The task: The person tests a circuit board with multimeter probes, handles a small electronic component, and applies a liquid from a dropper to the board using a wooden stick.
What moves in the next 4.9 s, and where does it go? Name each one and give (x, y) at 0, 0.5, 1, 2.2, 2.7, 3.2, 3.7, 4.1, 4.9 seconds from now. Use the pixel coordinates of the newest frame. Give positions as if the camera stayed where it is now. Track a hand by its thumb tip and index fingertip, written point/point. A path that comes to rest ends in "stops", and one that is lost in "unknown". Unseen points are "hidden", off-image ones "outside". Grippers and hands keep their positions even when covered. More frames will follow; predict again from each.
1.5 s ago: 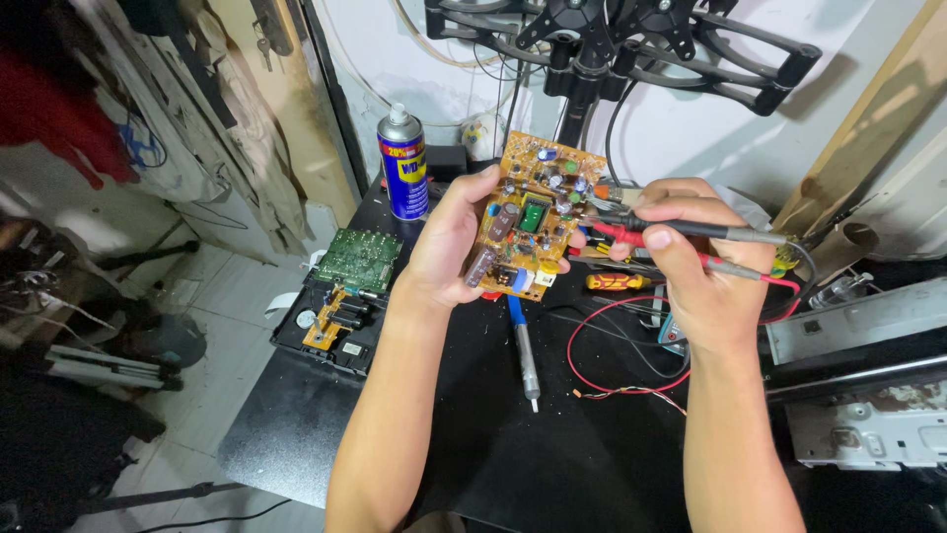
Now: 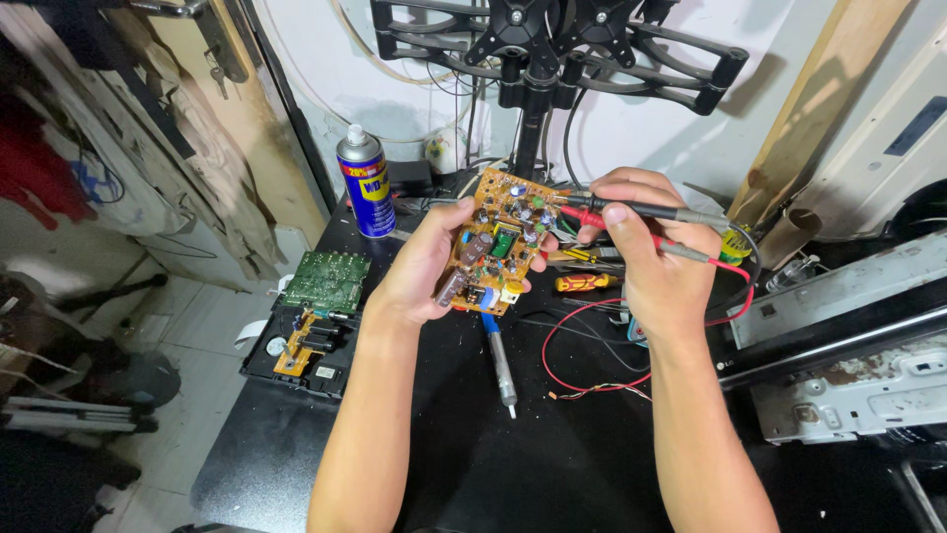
green and tan circuit board: (500, 241) (497, 244) (498, 241) (568, 210) (560, 205) (565, 231) (501, 191) (497, 191) (505, 191)
red and black multimeter probes: (641, 225) (637, 222) (634, 221) (662, 222) (649, 219) (663, 208) (661, 197) (621, 202) (637, 212)
left hand: (471, 199)/(532, 210) (471, 201)/(529, 211) (469, 196)/(528, 203) (590, 258)/(555, 180) (579, 253)/(539, 181) (530, 206)/(565, 200) (447, 169)/(528, 166) (438, 172)/(509, 155) (450, 172)/(518, 154)
right hand: (613, 209)/(601, 195) (610, 210)/(595, 194) (606, 207)/(596, 191) (647, 184)/(649, 166) (617, 188)/(622, 168) (632, 181)/(640, 159) (643, 175)/(633, 159) (616, 182)/(594, 174) (615, 189)/(612, 172)

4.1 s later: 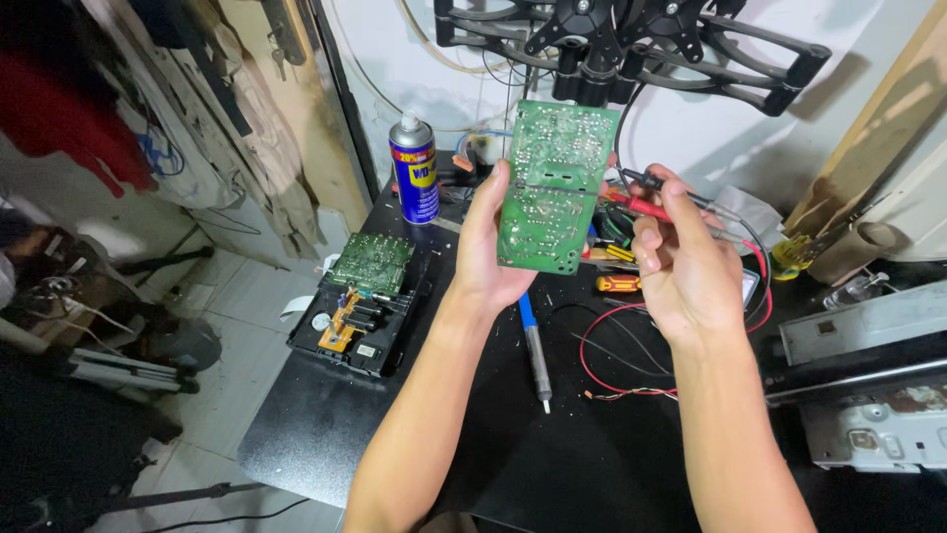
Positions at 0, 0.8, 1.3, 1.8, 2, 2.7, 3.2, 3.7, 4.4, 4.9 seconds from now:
red and black multimeter probes: (681, 206) (698, 217) (699, 234) (693, 243) (689, 242) (682, 242) (682, 244) (672, 247) (669, 247) (666, 252)
left hand: (498, 163)/(570, 150) (510, 164)/(579, 150) (504, 162)/(583, 158) (505, 162)/(576, 160) (505, 162)/(576, 163) (511, 166)/(580, 167) (489, 157)/(569, 150) stops
right hand: (678, 184)/(654, 175) (677, 192)/(674, 174) (672, 211)/(671, 205) (664, 219)/(664, 208) (659, 221)/(659, 209) (651, 222)/(647, 205) (646, 224)/(639, 207) (638, 229)/(631, 211) stops

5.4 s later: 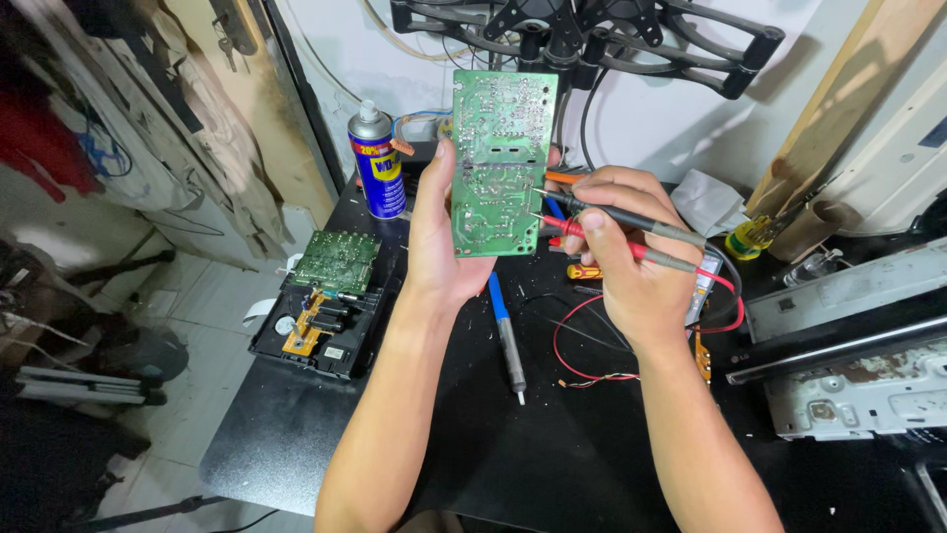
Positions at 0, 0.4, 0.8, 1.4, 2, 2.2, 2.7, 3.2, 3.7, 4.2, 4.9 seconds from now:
green and tan circuit board: (500, 164) (493, 164) (472, 149) (479, 141) (483, 137) (480, 136) (475, 137) (477, 138) stops
red and black multimeter probes: (621, 230) (618, 227) (617, 217) (617, 215) (639, 216) (638, 217) (631, 221) (627, 226) (626, 229) (617, 232) (619, 233)
left hand: (438, 141)/(526, 128) (434, 141)/(516, 127) (418, 141)/(483, 105) (425, 146)/(481, 93) (424, 148)/(498, 99) (424, 148)/(498, 97) (419, 149)/(491, 95) (423, 151)/(495, 99) (426, 157)/(497, 103) (421, 151)/(498, 103) (416, 147)/(500, 102)
right hand: (589, 212)/(585, 197) (590, 210)/(580, 196) (592, 201)/(582, 181) (599, 193)/(592, 173) (612, 195)/(603, 176) (612, 198)/(600, 179) (603, 205)/(596, 185) (598, 209)/(593, 186) (596, 208)/(591, 186) (586, 214)/(582, 192) (589, 216)/(585, 198)

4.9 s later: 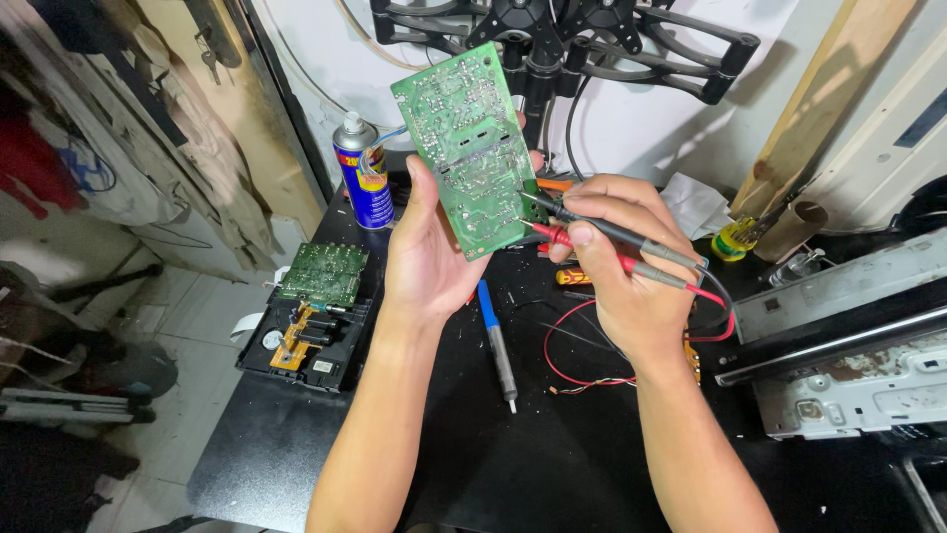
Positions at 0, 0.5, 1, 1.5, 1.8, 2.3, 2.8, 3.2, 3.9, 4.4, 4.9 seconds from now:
green and tan circuit board: (471, 152) (473, 154) (476, 155) (476, 152) (478, 152) (477, 151) (476, 150) (474, 152) (477, 153) (459, 133) (473, 130)
left hand: (405, 159)/(489, 113) (414, 162)/(495, 118) (416, 162)/(496, 124) (417, 163)/(498, 131) (418, 161)/(501, 134) (416, 160)/(497, 129) (415, 158)/(495, 127) (415, 158)/(497, 130) (418, 158)/(500, 133) (405, 155)/(460, 114) (423, 164)/(464, 114)

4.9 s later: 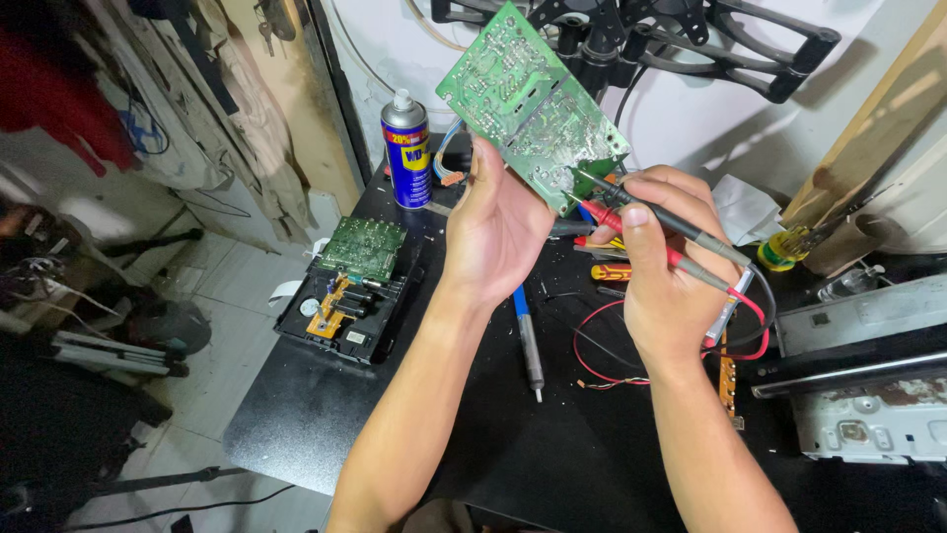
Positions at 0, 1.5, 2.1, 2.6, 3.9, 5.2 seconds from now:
green and tan circuit board: (531, 110) (551, 110) (552, 112) (543, 114) (548, 134) (567, 171)
red and black multimeter probes: (660, 230) (674, 232) (674, 235) (681, 243) (709, 236) (719, 227)
left hand: (478, 142)/(522, 92) (501, 160)/(535, 107) (503, 159)/(534, 103) (484, 145)/(546, 101) (493, 149)/(540, 87) (503, 140)/(604, 154)
right hand: (632, 207)/(631, 188) (648, 206)/(651, 193) (646, 206)/(645, 193) (654, 212)/(652, 198) (686, 202)/(681, 188) (698, 198)/(696, 185)

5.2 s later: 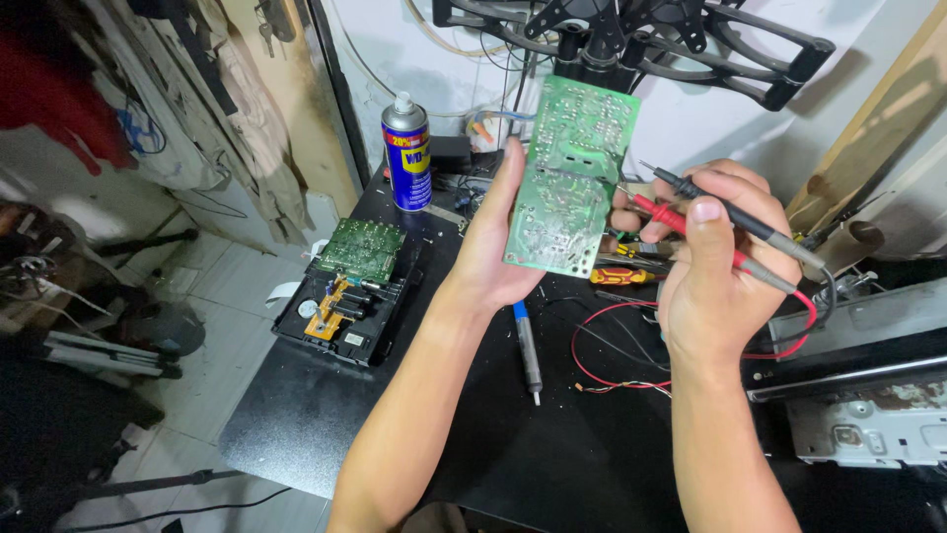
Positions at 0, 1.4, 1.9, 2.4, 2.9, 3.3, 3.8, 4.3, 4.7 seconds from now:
green and tan circuit board: (571, 175) (546, 202) (522, 210) (521, 210) (522, 209) (522, 212) (522, 215) (528, 219) (559, 216)
red and black multimeter probes: (722, 232) (718, 216) (687, 234) (681, 231) (675, 235) (670, 237) (667, 238) (671, 231) (710, 221)
left hand: (509, 143)/(608, 159) (424, 123)/(571, 150) (395, 130)/(538, 160) (407, 122)/(542, 160) (406, 118)/(548, 163) (408, 118)/(545, 163) (411, 121)/(546, 171) (432, 114)/(556, 181) (454, 127)/(583, 172)
right hand: (702, 204)/(699, 191) (695, 197)/(689, 175) (653, 214)/(647, 209) (647, 211)/(644, 209) (638, 216)/(632, 214) (632, 219)/(628, 208) (631, 223)/(625, 209) (640, 221)/(631, 212) (684, 206)/(676, 195)

